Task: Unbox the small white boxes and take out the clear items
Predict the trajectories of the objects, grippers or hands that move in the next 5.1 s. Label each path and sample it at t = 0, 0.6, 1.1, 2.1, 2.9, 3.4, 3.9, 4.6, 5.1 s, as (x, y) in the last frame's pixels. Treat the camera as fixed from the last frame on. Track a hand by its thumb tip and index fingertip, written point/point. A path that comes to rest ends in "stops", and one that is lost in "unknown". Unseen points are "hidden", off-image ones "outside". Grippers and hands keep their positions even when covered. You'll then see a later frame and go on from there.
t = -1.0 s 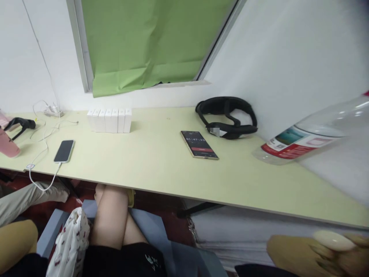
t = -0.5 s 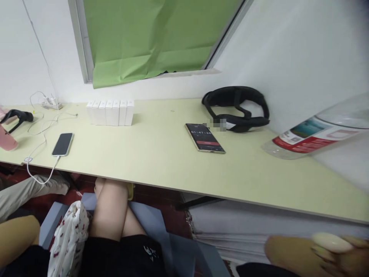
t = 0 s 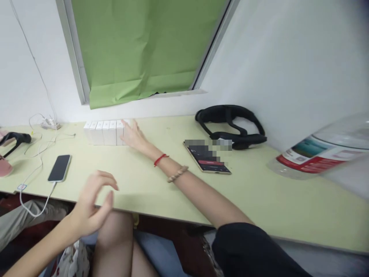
small white box: (127, 129) (136, 138) (138, 152) (136, 149) (137, 151) (137, 150) (135, 148) stops
small clear ring-shaped item: hidden hidden hidden hidden hidden hidden hidden (148, 141) (157, 134)
right hand: (122, 136)/(123, 121) (141, 138)/(145, 135) (141, 152)/(139, 140) (144, 146)/(140, 145) (142, 151)/(141, 150) (143, 147)/(143, 147) (143, 146)/(142, 143) (144, 144)/(142, 140) (157, 134)/(153, 138)

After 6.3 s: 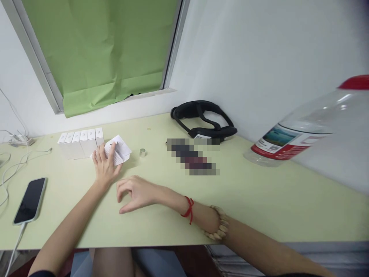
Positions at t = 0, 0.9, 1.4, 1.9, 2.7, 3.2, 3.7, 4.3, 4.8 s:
small white box: (116, 151) (116, 152) (119, 154) (118, 156) (119, 163) (118, 163) (118, 163) (118, 161) (114, 155)
coiled cable in clear wrap: hidden hidden hidden hidden hidden (135, 160) (134, 161) (130, 158) (126, 155)
left hand: (121, 161)/(112, 144) (120, 162)/(114, 145) (122, 164)/(120, 147) (122, 165)/(118, 147) (129, 172)/(128, 161) (128, 172)/(128, 159) (127, 172)/(129, 159) (126, 169)/(127, 158) (123, 162)/(118, 152)
right hand: (119, 209)/(120, 202) (137, 155)/(131, 153) (140, 156)/(135, 153) (130, 156)/(128, 154) (128, 162)/(124, 163) (126, 162)/(124, 159) (126, 162)/(123, 158) (128, 161)/(124, 158) (130, 152)/(128, 150)

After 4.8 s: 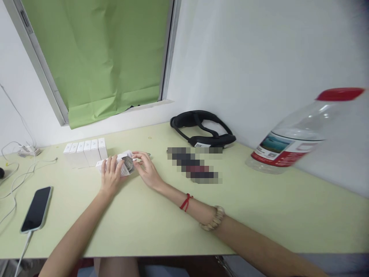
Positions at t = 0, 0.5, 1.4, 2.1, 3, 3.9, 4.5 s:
small white box: (118, 164) (113, 162) (116, 162) (119, 165) (120, 165) (114, 161) (131, 179)
coiled cable in clear wrap: (129, 163) (135, 162) (144, 159) (147, 161) (151, 158) stops
white cardboard insert: hidden hidden hidden hidden (130, 159) (141, 147) (138, 146)
left hand: (127, 170)/(122, 161) (119, 168)/(115, 159) (123, 170)/(118, 159) (126, 174)/(123, 161) (128, 175)/(125, 161) (123, 169)/(113, 155) (141, 195)/(144, 175)
right hand: (133, 161)/(132, 159) (139, 156)/(141, 156) (146, 160)/(139, 155) (141, 157)/(137, 157) (136, 160)/(132, 160) (159, 143)/(157, 147) (144, 151)/(152, 139)

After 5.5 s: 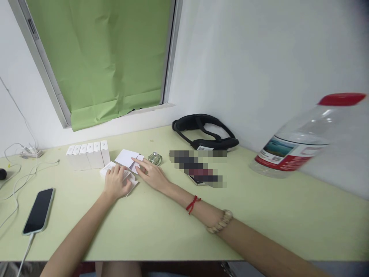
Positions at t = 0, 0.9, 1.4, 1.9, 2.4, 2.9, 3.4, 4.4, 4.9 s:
small white box: (118, 176) (125, 170) (122, 163) (119, 158) stops
white cardboard insert: (129, 160) (141, 147) (135, 151) (136, 156) stops
left hand: (126, 179)/(127, 172) (133, 184)/(132, 182) (131, 178)/(130, 178) (124, 174)/(119, 162) (126, 175)/(126, 174) (126, 176)/(125, 172) (124, 177)/(126, 174) (126, 178)/(125, 170) (105, 166)/(102, 151)
right hand: (136, 167)/(131, 159) (136, 165)/(142, 146) (134, 169)/(132, 156) (133, 171)/(129, 164) (137, 174)/(133, 169) (142, 163)/(135, 159) (150, 159)/(145, 153) (137, 173)/(135, 168) (138, 171)/(134, 169)

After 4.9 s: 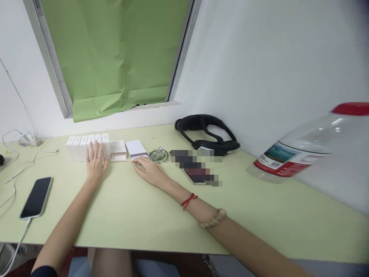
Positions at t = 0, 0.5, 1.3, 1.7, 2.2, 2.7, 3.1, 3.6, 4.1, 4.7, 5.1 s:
small white box: (106, 146) (106, 146) (106, 146) (106, 146) (106, 146) (106, 146) (105, 145) (104, 148) (109, 152) (115, 162) (119, 165)
left hand: (104, 159)/(102, 144) (105, 158)/(100, 144) (101, 153)/(99, 149) (105, 159)/(104, 145) (111, 153)/(109, 141) (107, 152)/(106, 144) (109, 153)/(106, 142) (109, 153)/(107, 152) (113, 158)/(115, 156) (128, 169)/(131, 157) (125, 167)/(126, 156)
right hand: (136, 166)/(132, 163) (135, 167)/(132, 165) (136, 166)/(133, 166) (137, 167)/(132, 167) (135, 167)/(131, 168) (136, 169)/(131, 169) (136, 170)/(131, 170) (136, 171)/(131, 170) (133, 167)/(129, 159) (128, 167)/(128, 156) (127, 168)/(128, 162)

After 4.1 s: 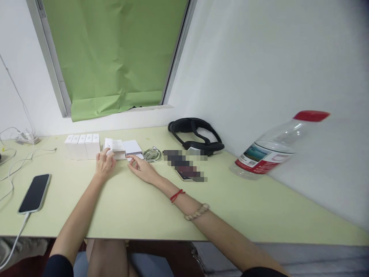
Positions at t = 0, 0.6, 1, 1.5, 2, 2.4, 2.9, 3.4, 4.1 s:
small white box: (108, 149) (113, 158) (116, 162) (116, 162) (117, 164) (117, 166) stops
left hand: (110, 157)/(112, 154) (124, 167)/(127, 156) (121, 165)/(122, 154) (123, 163)/(120, 159) (122, 164)/(120, 161) (120, 163)/(122, 162) (118, 161)/(122, 162) (116, 159)/(119, 159) (120, 168)/(123, 158)
right hand: (129, 166)/(126, 158) (124, 165)/(124, 155) (123, 166)/(124, 160) (125, 166)/(127, 162) (125, 163)/(128, 165) (125, 165)/(128, 166) (125, 163)/(127, 169) (127, 170)/(122, 167) (128, 167)/(121, 166)

